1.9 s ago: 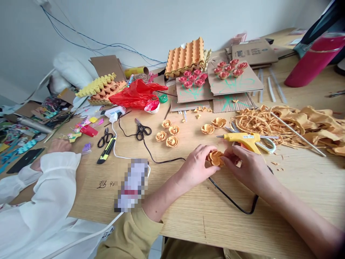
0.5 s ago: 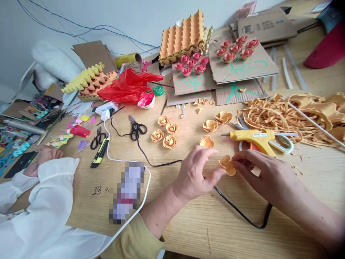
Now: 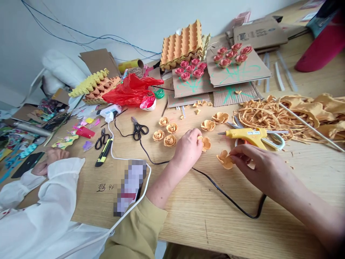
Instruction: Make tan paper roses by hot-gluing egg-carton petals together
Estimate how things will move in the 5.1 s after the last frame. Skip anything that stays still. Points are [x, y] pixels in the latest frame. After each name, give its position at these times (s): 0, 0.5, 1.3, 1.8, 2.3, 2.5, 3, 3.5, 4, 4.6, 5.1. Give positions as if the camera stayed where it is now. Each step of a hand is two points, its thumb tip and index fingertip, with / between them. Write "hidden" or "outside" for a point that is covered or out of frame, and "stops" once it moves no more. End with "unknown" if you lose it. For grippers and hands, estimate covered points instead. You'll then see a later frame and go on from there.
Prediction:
tan egg-carton inner petal piece: [225, 160] [226, 159] [221, 164] [224, 168] [225, 168] [226, 168] [227, 169] [225, 165] [220, 160] [219, 162] [217, 165]
left hand: [198, 140]/[203, 140] [191, 140]/[197, 139] [227, 174]/[223, 153] [218, 165]/[222, 159] [223, 172]/[222, 161] [225, 172]/[222, 162] [226, 174]/[222, 166] [223, 169]/[218, 162] [219, 164]/[213, 158] [216, 167]/[216, 165] [215, 169]/[217, 167]
right hand: [232, 157]/[232, 159] [232, 156]/[233, 159] [229, 160]/[228, 163] [228, 163]/[223, 166] [228, 161]/[222, 162] [229, 159]/[223, 161] [230, 159]/[226, 161] [234, 158]/[228, 152] [230, 167]/[220, 160] [226, 165]/[218, 165] [223, 167]/[218, 166]

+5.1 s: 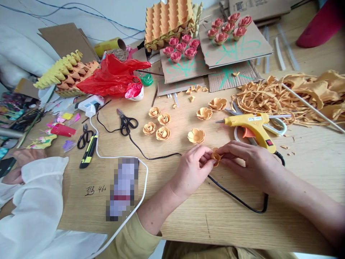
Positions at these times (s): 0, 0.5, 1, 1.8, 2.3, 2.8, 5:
tan egg-carton inner petal piece: [216, 157] [215, 157] [216, 157] [216, 156] [214, 157] [215, 155] [198, 142]
left hand: [214, 161]/[215, 159] [212, 160]/[215, 159] [212, 160]/[215, 158] [219, 164]/[217, 159] [217, 162]/[218, 159] [218, 162]/[216, 160] [198, 147]/[196, 141]
right hand: [222, 158]/[217, 159] [220, 158]/[214, 159] [221, 159]/[217, 160] [221, 158]/[219, 162] [220, 161]/[222, 167] [234, 148]/[234, 152] unknown

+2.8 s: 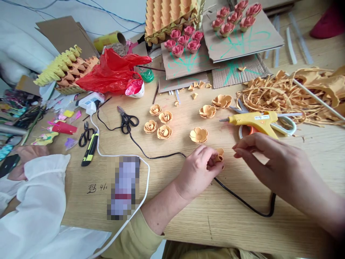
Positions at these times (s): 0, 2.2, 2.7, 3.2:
tan egg-carton inner petal piece: [218, 155] [201, 142] stops
yellow hot glue gun: [259, 121] hidden hidden [255, 130]
left hand: [221, 162]/[219, 160] [201, 147]/[199, 140] stops

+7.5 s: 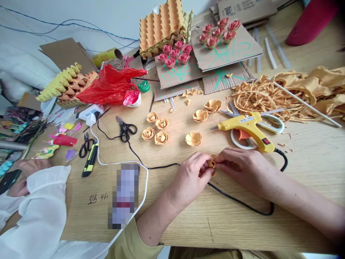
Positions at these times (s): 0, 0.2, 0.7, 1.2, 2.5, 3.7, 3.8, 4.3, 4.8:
right hand: [218, 164]/[218, 168] [218, 164]/[219, 169] [218, 164]/[218, 171] [218, 164]/[218, 170] [247, 153]/[248, 162] [216, 166]/[219, 171] [216, 165]/[218, 170] stops

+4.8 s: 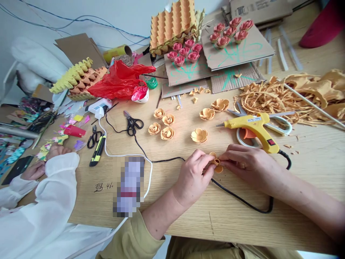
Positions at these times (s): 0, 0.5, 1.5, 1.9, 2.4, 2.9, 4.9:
tan egg-carton inner petal piece: [217, 163] [216, 163] [214, 161] [212, 160] [208, 157] [203, 153] [200, 149]
yellow hot glue gun: [252, 124] [252, 124] [252, 124] [252, 124] [252, 124] [260, 117] hidden
left hand: [213, 165]/[217, 161] [213, 165]/[215, 162] [213, 164]/[215, 155] [212, 162]/[211, 160] [210, 159]/[210, 156] [209, 156]/[205, 153] [201, 156]/[202, 150]
right hand: [221, 162]/[220, 166] [221, 162]/[222, 168] [222, 161]/[217, 163] [238, 144]/[238, 147] [247, 138]/[268, 140] [262, 136]/[257, 135] unknown

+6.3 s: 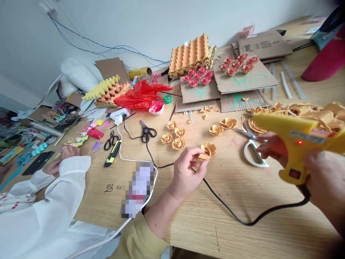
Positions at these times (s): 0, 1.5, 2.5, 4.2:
yellow hot glue gun: [298, 138] [255, 175] [254, 174] hidden
left hand: [206, 162]/[205, 153] [208, 164]/[208, 160] [206, 164]/[208, 160] [203, 161]/[204, 155]
right hand: [305, 147]/[270, 141] [258, 194]/[236, 184] [260, 192]/[239, 178] unknown

